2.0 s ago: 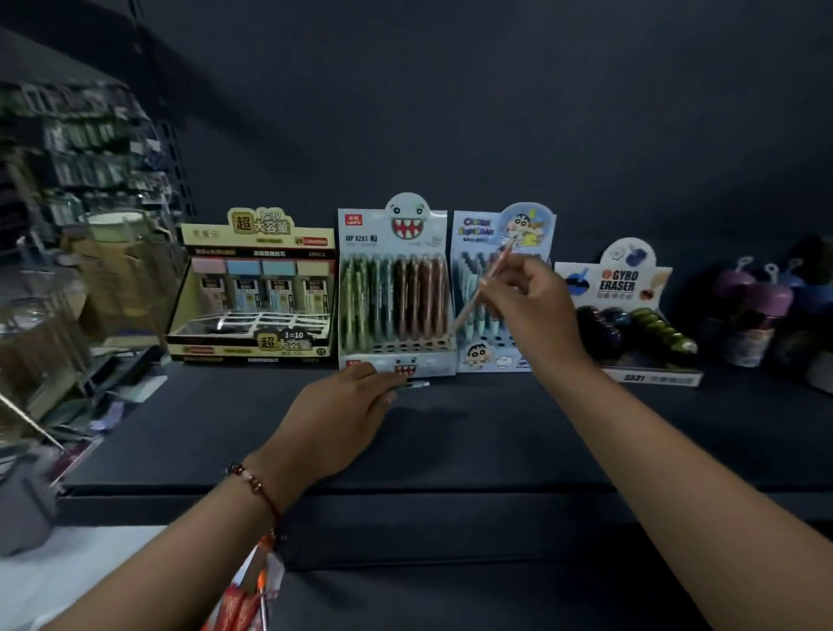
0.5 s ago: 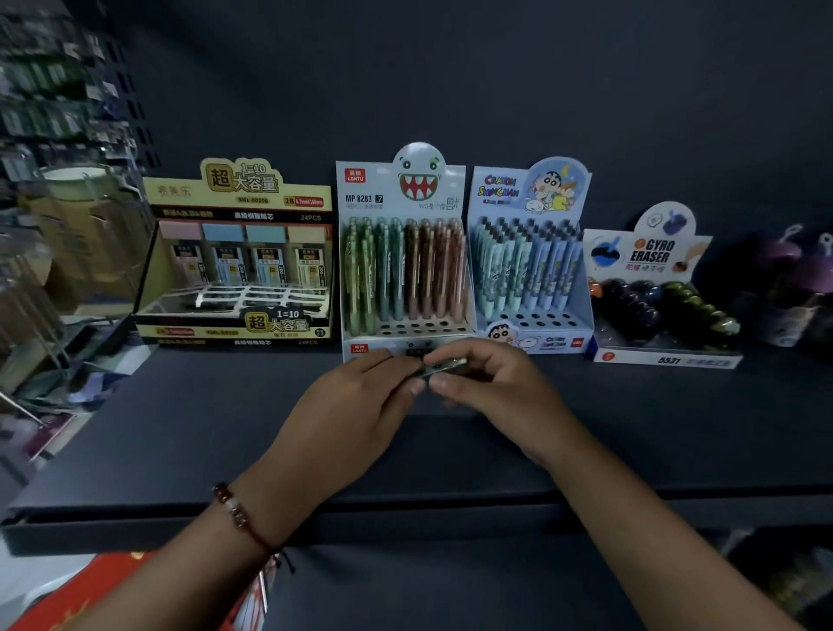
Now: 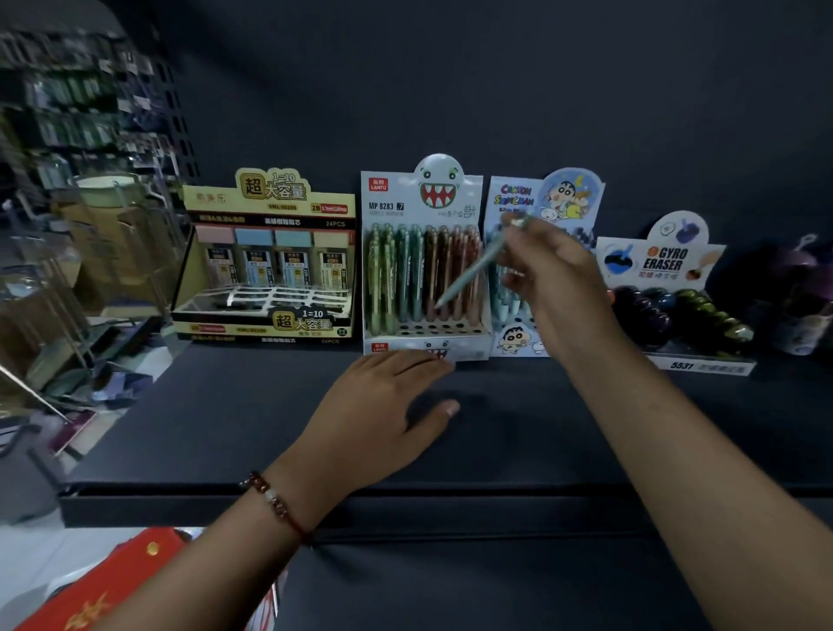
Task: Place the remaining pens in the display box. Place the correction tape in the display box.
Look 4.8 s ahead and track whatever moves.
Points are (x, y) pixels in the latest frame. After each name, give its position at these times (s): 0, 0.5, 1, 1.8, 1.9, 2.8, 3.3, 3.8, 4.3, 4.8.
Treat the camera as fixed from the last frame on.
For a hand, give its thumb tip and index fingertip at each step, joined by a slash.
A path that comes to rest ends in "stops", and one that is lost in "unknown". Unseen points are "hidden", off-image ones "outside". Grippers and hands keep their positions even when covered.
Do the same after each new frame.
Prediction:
teal green pen: (471, 271) (415, 291) (407, 296) hidden hidden hidden hidden hidden hidden hidden
left hand: (450, 401)/(449, 363) (454, 406)/(452, 368) (452, 407)/(452, 373) outside outside unknown
right hand: (509, 235)/(499, 222) (421, 261)/(425, 257) (408, 271)/(413, 280) outside unknown

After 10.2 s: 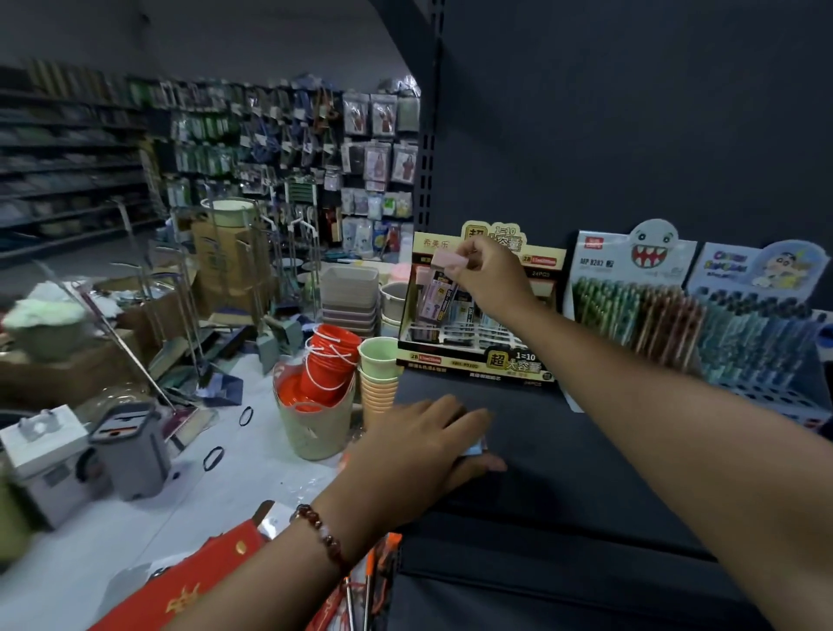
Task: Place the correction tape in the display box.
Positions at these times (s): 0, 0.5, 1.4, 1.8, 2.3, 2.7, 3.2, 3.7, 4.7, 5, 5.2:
pink-capped refill case: (436, 290) (423, 304) (441, 305) (441, 305) (441, 305) hidden hidden hidden hidden hidden hidden
pink-capped refill case: hidden hidden hidden (534, 443) (583, 396) (470, 285) (434, 306) stops
blue-capped refill case: (472, 448) (466, 446) (465, 429) (504, 384) (507, 420) (505, 433) (508, 441) (508, 441) (534, 419) (539, 449) (582, 402)
left hand: (501, 454)/(487, 414) (497, 452)/(481, 411) (502, 431)/(490, 384) (537, 364)/(552, 392) (532, 439)/(518, 385) (525, 450)/(509, 395) (522, 457)/(508, 402) (522, 456)/(509, 400) (549, 423)/(548, 421) (549, 388)/(563, 406) (526, 422)/(516, 395)
right hand: (448, 267)/(456, 262) (429, 288)/(431, 279) (511, 418)/(501, 373) (550, 418)/(548, 400) (606, 367)/(608, 320) (493, 261)/(498, 243) (447, 289)/(445, 275) (440, 291)/(442, 265) (562, 457)/(564, 413) (571, 411)/(570, 387) (606, 360)/(605, 336)

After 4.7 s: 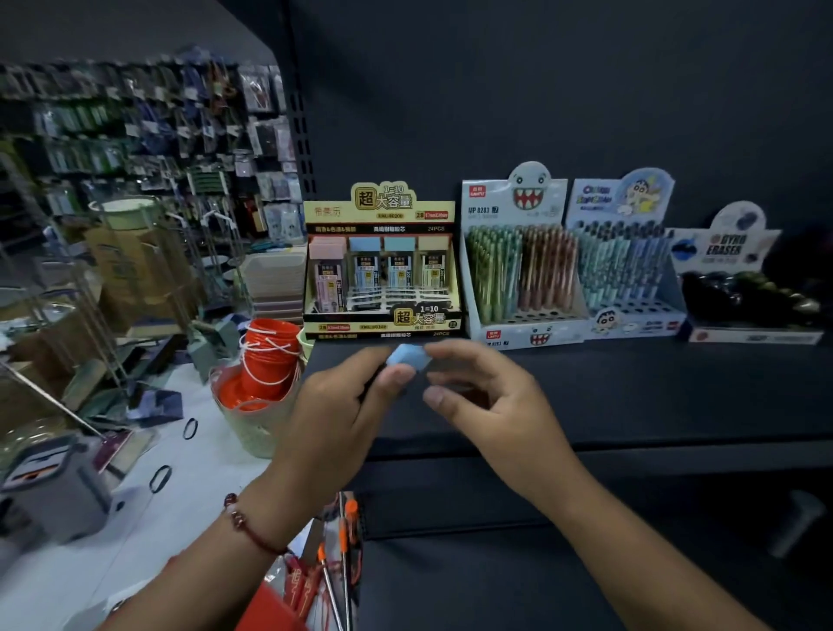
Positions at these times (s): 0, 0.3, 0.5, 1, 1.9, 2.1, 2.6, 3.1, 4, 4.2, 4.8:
blue-capped refill case: (404, 363) (411, 388) (447, 340) (387, 245) (354, 262) (355, 268) (360, 276) stops
left hand: (403, 362)/(412, 362) (401, 330)/(423, 346) (400, 367)/(400, 347) (389, 347)/(380, 302) (391, 355)/(381, 323) (393, 358)/(384, 324) (399, 359)/(396, 326) (698, 582)/(688, 524) unknown
right hand: (427, 391)/(423, 351) (429, 348)/(425, 327) (458, 298)/(454, 275) (401, 213)/(400, 200) (358, 234)/(349, 220) (358, 241)/(352, 231) (382, 271)/(378, 224) outside unknown

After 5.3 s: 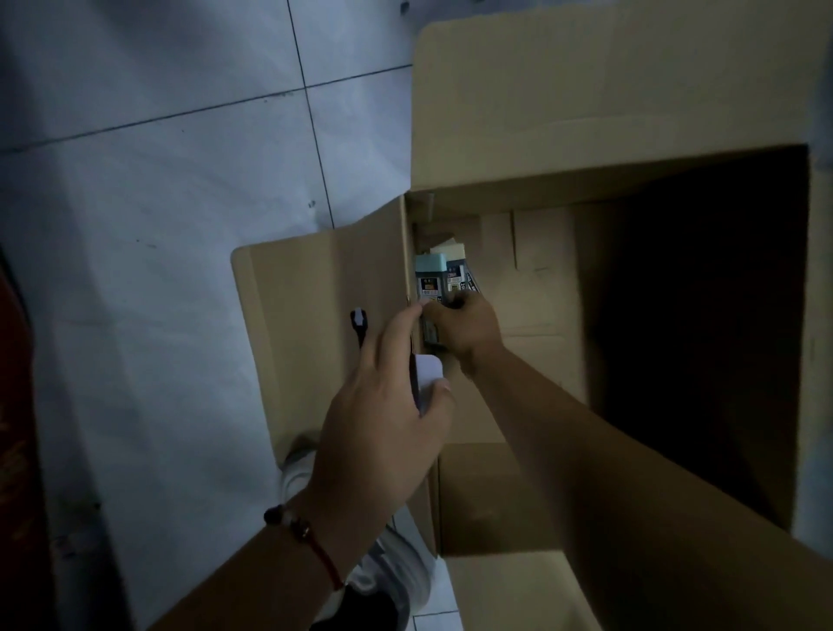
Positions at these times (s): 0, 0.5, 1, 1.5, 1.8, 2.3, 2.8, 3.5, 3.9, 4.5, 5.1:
right hand: (421, 302)/(429, 305) (801, 606)/(582, 556) unknown

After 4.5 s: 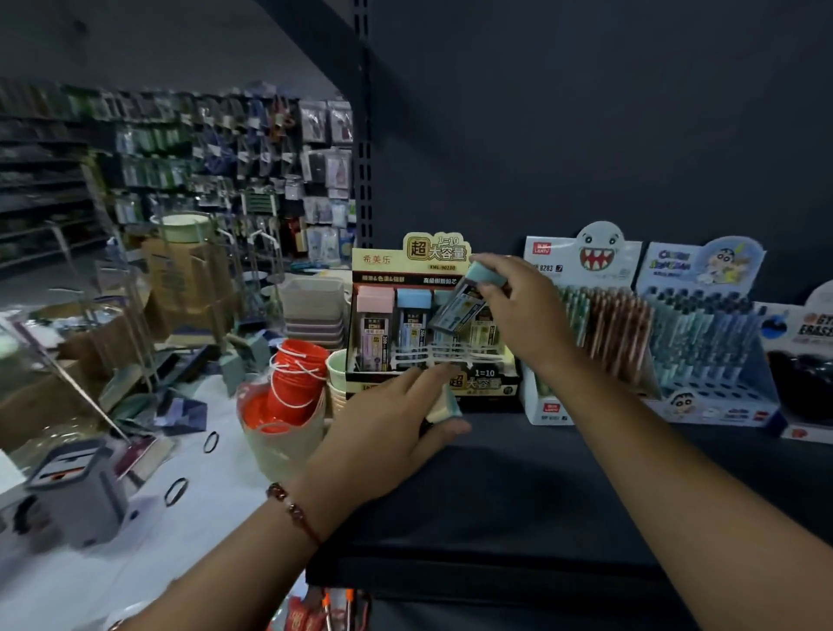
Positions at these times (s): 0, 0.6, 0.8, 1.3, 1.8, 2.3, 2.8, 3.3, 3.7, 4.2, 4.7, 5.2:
teal-capped refill case: (465, 301) (438, 315) (438, 315) (436, 299) (436, 299) (436, 299) hidden hidden hidden hidden hidden hidden
teal-capped refill case: (452, 405) (430, 383) (434, 385) (410, 349) (396, 359) (453, 301) (434, 323) (438, 324) (423, 308) stops
teal-capped refill case: (446, 406) (440, 401) (443, 403) (415, 368) (385, 372) hidden hidden hidden hidden (417, 401) (470, 325) (451, 332)
yellow-capped refill case: (439, 409) (432, 405) (433, 407) (405, 374) (372, 336) (398, 378) (407, 399) (412, 407) (396, 372) (399, 370) (402, 367) (421, 407)
left hand: (471, 419)/(461, 362) (463, 403)/(449, 362) (465, 406)/(451, 365) (433, 373)/(432, 337) (401, 314)/(415, 317) (421, 372)/(412, 355) (433, 401)/(424, 369) (440, 409)/(433, 377) (417, 372)/(422, 347) (400, 332)/(445, 354) (407, 378)/(414, 350) (423, 423)/(425, 379)
right hand: (485, 281)/(473, 253) (467, 302)/(445, 275) (464, 302)/(448, 278) (441, 325)/(432, 287) (403, 352)/(401, 324) (483, 289)/(478, 264) (457, 315)/(443, 292) (459, 311)/(456, 295) (442, 334)/(432, 283) (424, 368)/(431, 339) (494, 298)/(495, 287) (464, 309)/(460, 293)

